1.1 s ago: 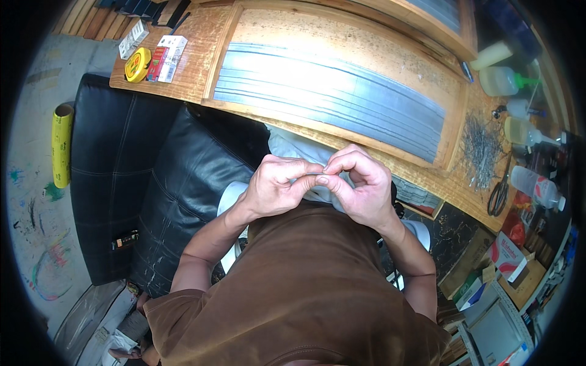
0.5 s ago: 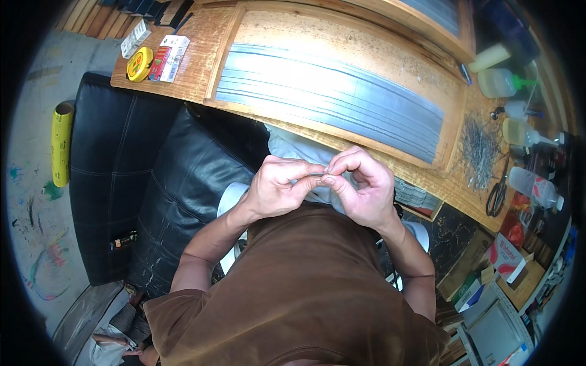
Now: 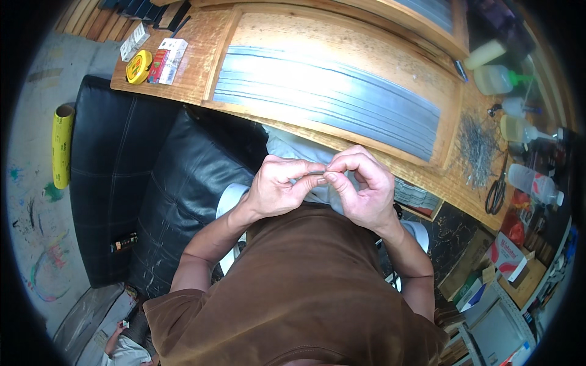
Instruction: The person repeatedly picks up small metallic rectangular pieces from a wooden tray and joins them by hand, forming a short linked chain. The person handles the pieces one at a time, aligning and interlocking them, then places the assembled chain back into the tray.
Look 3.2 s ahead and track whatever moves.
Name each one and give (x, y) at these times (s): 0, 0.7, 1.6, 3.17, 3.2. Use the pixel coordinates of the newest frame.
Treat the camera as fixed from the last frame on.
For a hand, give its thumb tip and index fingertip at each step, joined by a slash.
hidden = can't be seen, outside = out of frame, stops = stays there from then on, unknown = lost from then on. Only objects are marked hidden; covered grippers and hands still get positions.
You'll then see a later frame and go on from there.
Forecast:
small thin metal strip: (317, 173) (344, 160) (329, 181) stops
left hand: (323, 179)/(329, 170) (343, 166)/(356, 155) (327, 184)/(334, 183) (328, 184)/(336, 173) (328, 184)/(336, 174)
right hand: (329, 174)/(335, 172) (360, 168)/(364, 159) (326, 189)/(328, 172) (330, 185)/(336, 177) (330, 185)/(336, 177)

